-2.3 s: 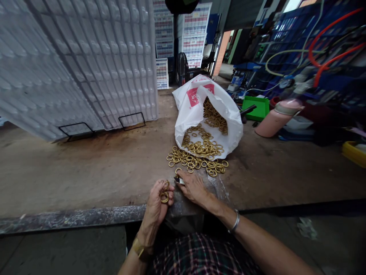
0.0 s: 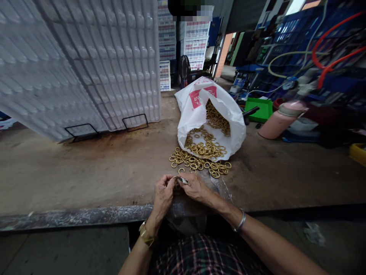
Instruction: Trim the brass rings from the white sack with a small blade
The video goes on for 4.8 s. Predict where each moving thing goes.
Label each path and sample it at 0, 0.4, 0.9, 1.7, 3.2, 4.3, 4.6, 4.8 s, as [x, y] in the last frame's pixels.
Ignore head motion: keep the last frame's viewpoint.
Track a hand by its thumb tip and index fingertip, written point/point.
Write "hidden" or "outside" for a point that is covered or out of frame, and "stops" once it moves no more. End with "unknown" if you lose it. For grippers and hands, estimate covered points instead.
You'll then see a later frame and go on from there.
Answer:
left hand: [176, 177]/[176, 179] [175, 178]/[175, 180] [176, 179]/[176, 183] [176, 179]/[177, 185] [176, 179]/[175, 185] [172, 183]/[168, 188] [174, 182]/[172, 185] [174, 182]/[172, 186]

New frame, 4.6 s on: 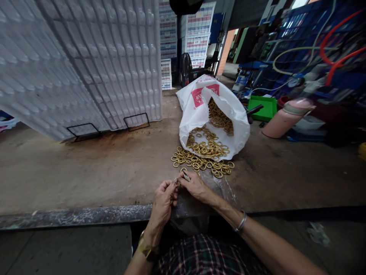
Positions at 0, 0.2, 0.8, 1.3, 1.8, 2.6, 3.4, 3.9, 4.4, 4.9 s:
small trimming blade: [186, 177] [186, 177] [184, 177] [184, 176] [181, 185] [185, 170] [186, 173] [184, 180] stops
brass ring: [184, 171] [184, 171] [184, 171] [184, 171] [184, 171] hidden hidden [176, 182] stops
left hand: [176, 182]/[174, 185] [176, 182]/[174, 186] [175, 184]/[175, 185] [176, 187]/[176, 189] [175, 184]/[175, 186] [171, 188]/[171, 185] [164, 180]/[168, 184] [174, 181]/[174, 183] [176, 182]/[175, 187] [176, 183]/[177, 188]
right hand: [179, 179]/[180, 183] [178, 178]/[179, 183] [175, 178]/[174, 181] [176, 177]/[179, 183] [183, 187]/[178, 188] [185, 172]/[184, 168] [187, 175]/[185, 173] [178, 180]/[178, 180] [177, 179]/[180, 185] [178, 178]/[178, 183]

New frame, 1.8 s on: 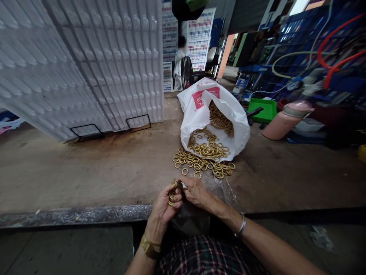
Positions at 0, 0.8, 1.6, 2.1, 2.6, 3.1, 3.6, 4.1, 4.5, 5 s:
small trimming blade: [183, 185] [186, 171] [187, 174] [186, 180] [186, 180] [186, 178] [186, 177] [186, 176] [184, 180] [183, 180]
brass ring: [185, 172] hidden hidden [178, 182] [178, 186] [178, 185] [178, 184] [178, 183] [176, 185] [176, 186]
left hand: [177, 184]/[177, 186] [173, 188]/[173, 185] [167, 180]/[170, 184] [176, 181]/[176, 183] stops
right hand: [185, 187]/[180, 188] [187, 173]/[185, 169] [189, 175]/[186, 174] [179, 180]/[180, 181] [179, 179]/[181, 185] [180, 178]/[179, 184] [179, 177]/[180, 184] [179, 176]/[180, 184] [177, 179]/[178, 185] [175, 181]/[177, 185]

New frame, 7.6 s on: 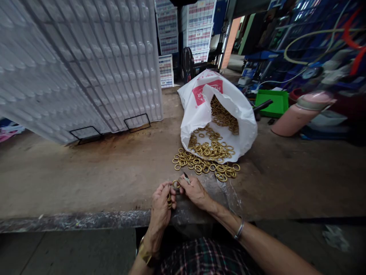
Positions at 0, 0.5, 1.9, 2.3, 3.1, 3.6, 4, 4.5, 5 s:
small trimming blade: [187, 178] [184, 179] [185, 180] [181, 187] [177, 186] [206, 179] [197, 180] [195, 181] [188, 188]
handful of brass rings: [170, 201] [171, 204] hidden hidden hidden [164, 204] [169, 206] [177, 210] [166, 199]
brass ring: hidden [197, 181] [197, 181] [197, 181] [197, 181] [197, 181] [193, 182] [188, 185] [177, 191]
left hand: [171, 183]/[171, 183] [175, 185]/[175, 190] [175, 187]/[176, 193] [173, 188]/[174, 192] [171, 191]/[172, 197] [166, 187]/[166, 190] [170, 189]/[171, 194] [179, 191]/[179, 188] [178, 191]/[178, 195]
right hand: [179, 179]/[180, 188] [176, 180]/[178, 188] [178, 183]/[178, 191] [178, 188]/[175, 191] [181, 189]/[178, 189] [200, 180]/[200, 177] [196, 184]/[195, 178] [189, 182]/[191, 184] [179, 187]/[180, 190]

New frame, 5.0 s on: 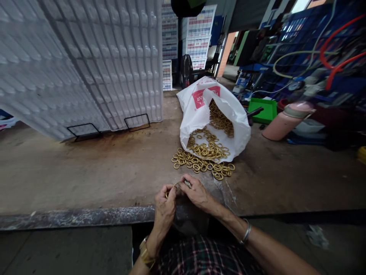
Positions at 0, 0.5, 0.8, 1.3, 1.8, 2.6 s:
small trimming blade: [188, 184] [187, 184] [190, 183] [194, 181] [193, 183] [188, 193]
handful of brass rings: [167, 195] [172, 199] [173, 199] [175, 196] hidden hidden
brass ring: [177, 187] [179, 190] [182, 192] [186, 191] stops
left hand: [178, 186]/[178, 191] [181, 192]/[184, 195] [185, 193]/[185, 197] [186, 190]/[185, 196] [186, 188]/[187, 196] [182, 188]/[181, 194]
right hand: [179, 183]/[180, 187] [180, 185]/[184, 193] [183, 187]/[185, 198] [186, 184]/[188, 197] [186, 185]/[184, 189] [192, 196]/[186, 194]

